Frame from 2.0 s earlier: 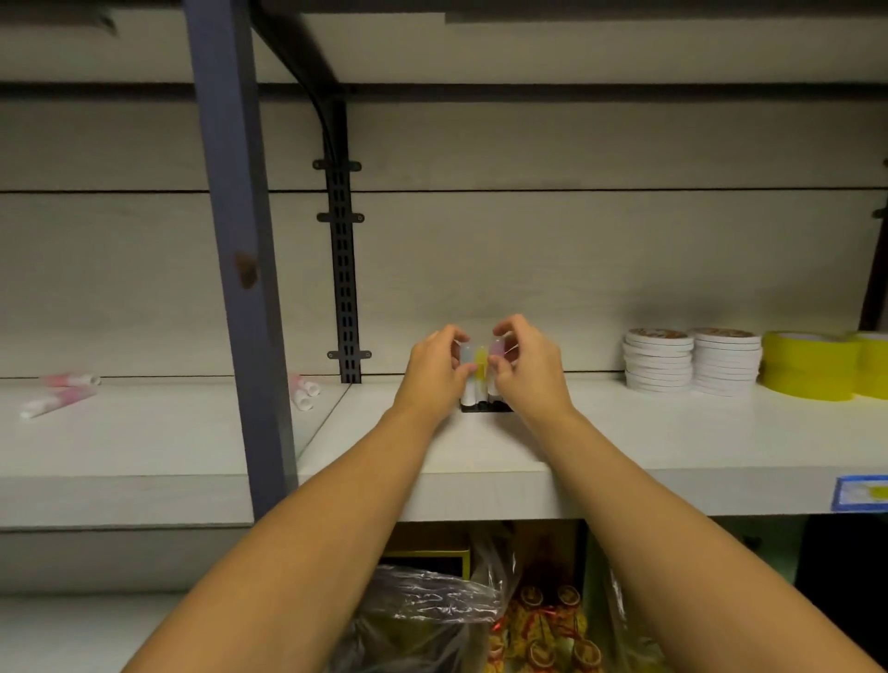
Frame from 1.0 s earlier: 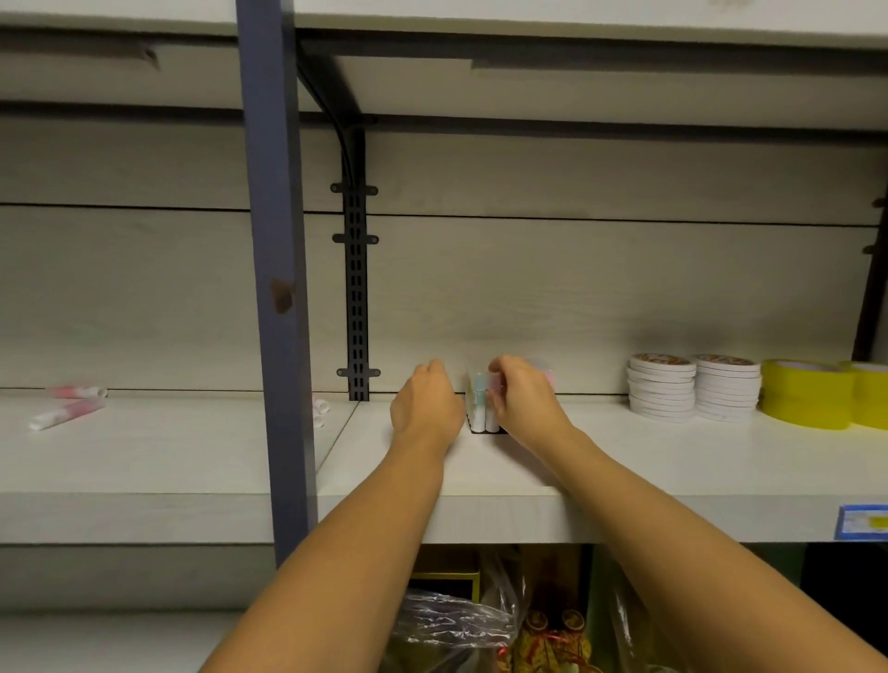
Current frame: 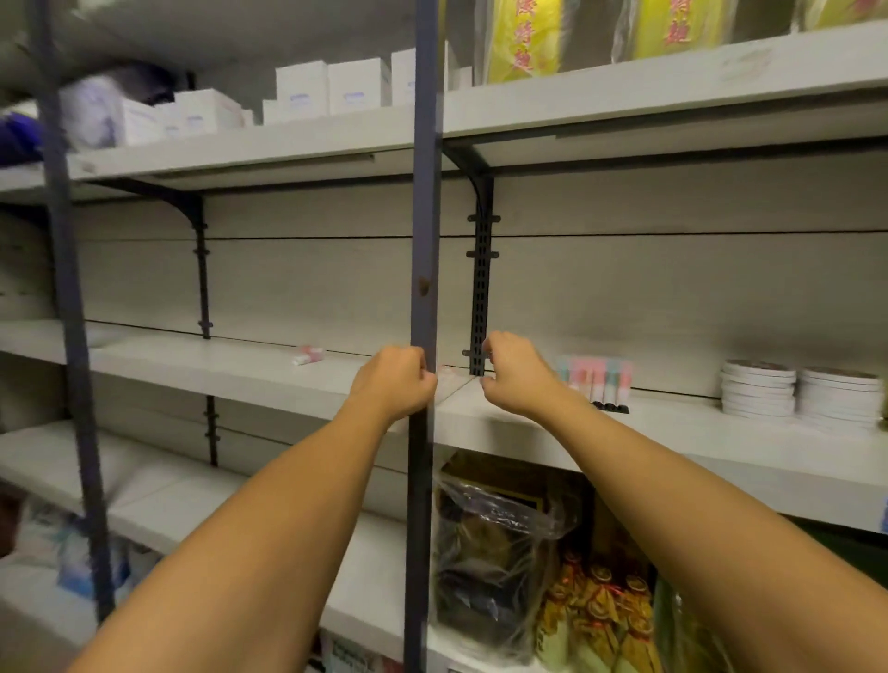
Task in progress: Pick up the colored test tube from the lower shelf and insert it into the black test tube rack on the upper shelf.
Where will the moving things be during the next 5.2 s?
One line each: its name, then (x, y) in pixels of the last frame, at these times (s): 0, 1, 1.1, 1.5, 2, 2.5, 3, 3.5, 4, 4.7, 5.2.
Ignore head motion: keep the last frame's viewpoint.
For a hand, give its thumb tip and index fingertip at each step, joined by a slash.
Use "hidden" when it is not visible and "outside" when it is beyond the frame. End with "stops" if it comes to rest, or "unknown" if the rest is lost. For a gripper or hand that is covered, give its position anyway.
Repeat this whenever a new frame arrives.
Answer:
pink and white test tube: (309, 351) (309, 351) (309, 351) (309, 351) (309, 351) (314, 351) (314, 351) (299, 341) (267, 326) (312, 331) (351, 353)
pink and white test tube: (307, 359) (307, 359) (307, 359) (307, 359) (307, 359) (307, 359) (307, 359) (307, 359) (299, 358) (335, 345) (411, 378)
left hand: (428, 373)/(424, 377) (211, 364)/(221, 356) (215, 363)/(227, 356) (241, 355)/(255, 348) (263, 338)/(274, 336) (296, 350)/(305, 345) (297, 348)/(305, 345) (292, 336)/(293, 333) (265, 314)/(265, 312) (306, 316)/(316, 314) (338, 336)/(352, 327)
right hand: (486, 376)/(483, 351) (333, 370)/(330, 360) (331, 370)/(328, 361) (332, 363)/(331, 357) (326, 339)/(329, 332) (331, 339)/(335, 332) (321, 343)/(329, 339) (309, 342)/(317, 341) (302, 354)/(298, 352) (329, 341)/(329, 341) (393, 356)/(405, 361)

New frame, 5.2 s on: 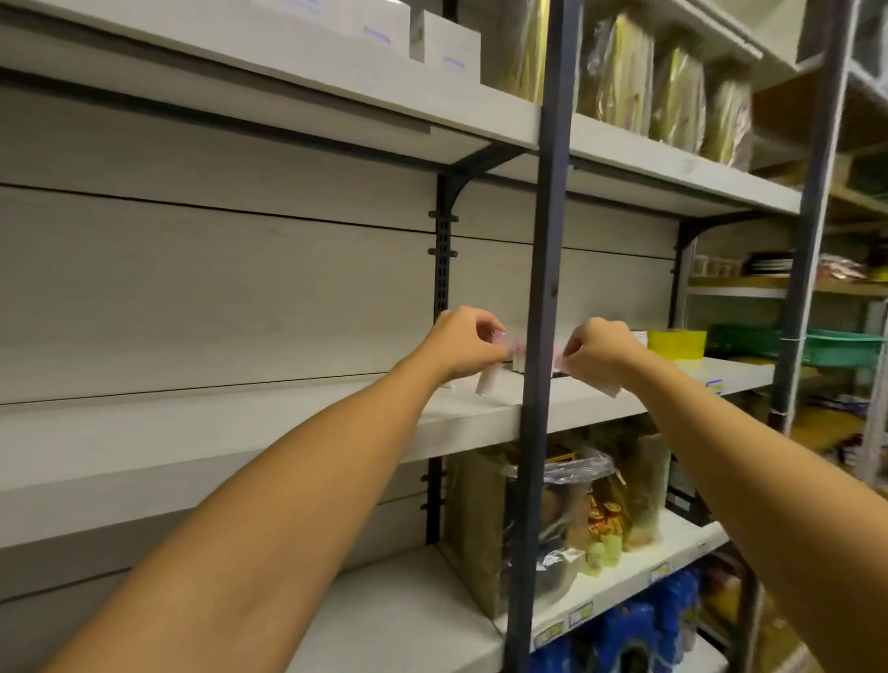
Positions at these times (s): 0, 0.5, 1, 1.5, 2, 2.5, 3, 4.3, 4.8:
pink and white test tube: (490, 366) (606, 390) (597, 375) (580, 352) (564, 351) (564, 355) hidden hidden hidden
pink and white test tube: (583, 375) (697, 399) (641, 369) (591, 345) (584, 346) (579, 343) (560, 354) hidden hidden
left hand: (502, 348)/(506, 336) (616, 365)/(615, 359) (600, 349)/(600, 351) (583, 339)/(583, 331) (568, 342)/(564, 332) (569, 342)/(559, 335) (565, 344)/(552, 340) (576, 343)/(576, 351) (545, 370)/(533, 380)
right hand: (564, 358)/(570, 361) (675, 379)/(683, 383) (638, 360)/(634, 356) (602, 345)/(589, 338) (588, 335)/(586, 329) (589, 334)/(587, 324) (569, 348)/(566, 335) (597, 357)/(581, 349) (574, 365)/(565, 357)

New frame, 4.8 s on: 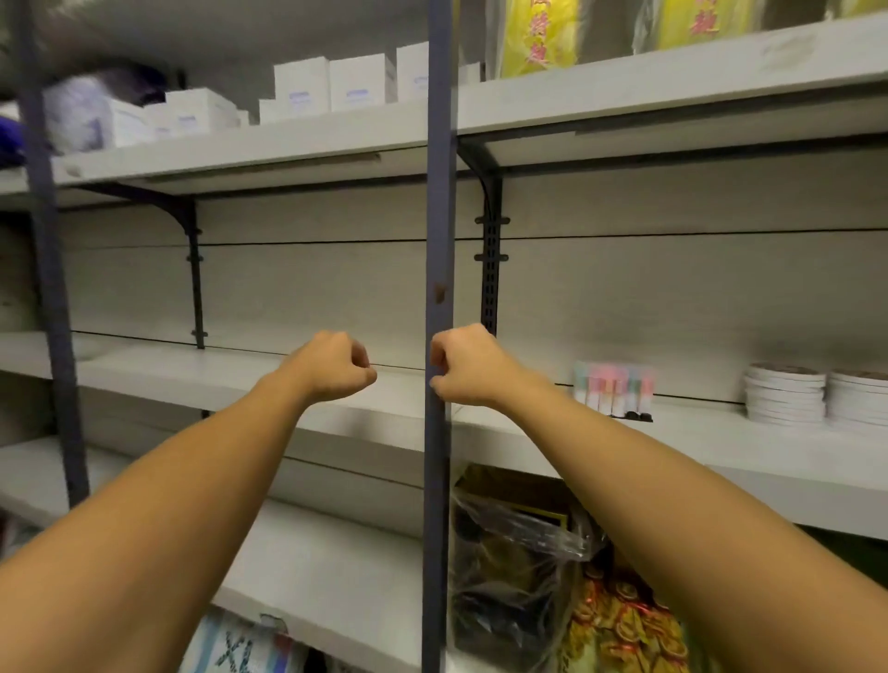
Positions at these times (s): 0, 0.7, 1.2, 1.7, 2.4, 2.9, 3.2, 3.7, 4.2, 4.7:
pink and white test tube: hidden hidden hidden (442, 379) (457, 349) (458, 347) (438, 344) (398, 343) (368, 366) (441, 399)
pink and white test tube: (452, 379) (452, 379) (452, 379) (452, 379) (452, 379) (448, 380) (414, 359) (360, 345) (305, 369) (356, 392)
left hand: (368, 374)/(366, 383) (245, 371)/(253, 373) (310, 359)/(323, 363) (359, 356)/(368, 360) (434, 365)/(448, 359) (436, 377)/(440, 374) (412, 349)/(413, 346) (354, 333)/(357, 325) (306, 353)/(314, 348) (356, 378)/(370, 371)
right hand: (441, 380)/(436, 370) (358, 385)/(357, 387) (409, 364)/(411, 368) (418, 364)/(451, 372) (445, 345)/(457, 345) (452, 343)/(459, 348) (438, 339)/(437, 346) (394, 338)/(399, 352) (362, 363)/(370, 367) (434, 406)/(435, 410)

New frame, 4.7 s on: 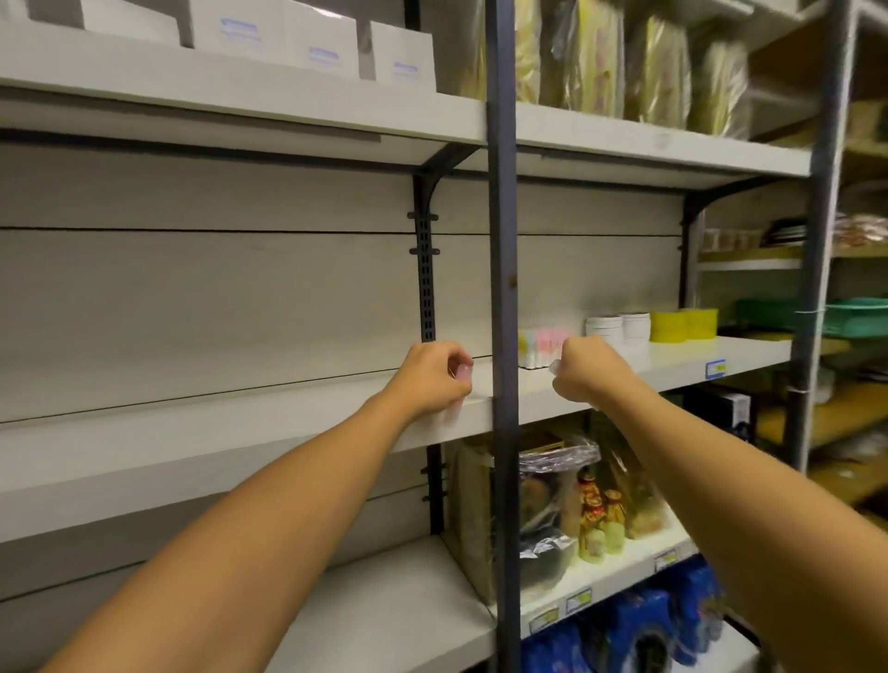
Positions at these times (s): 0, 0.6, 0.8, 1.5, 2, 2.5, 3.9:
pink and white test tube: (556, 368) (657, 353) (657, 343) (600, 322) (582, 323) (577, 331) (572, 344)
pink and white test tube: (458, 389) (581, 358) (587, 345) (580, 327) (573, 333) (571, 342) (567, 345)
left hand: (467, 372)/(474, 363) (578, 346)/(581, 337) (578, 331)/(581, 323) (574, 318)/(575, 310) (568, 324)/(562, 315) (565, 332)/(556, 325) (556, 339)/(550, 332)
right hand: (561, 373)/(567, 375) (657, 355)/(666, 360) (655, 343)/(661, 344) (599, 323)/(602, 322) (580, 323)/(578, 310) (576, 329)/(575, 316) (579, 341)/(569, 329)

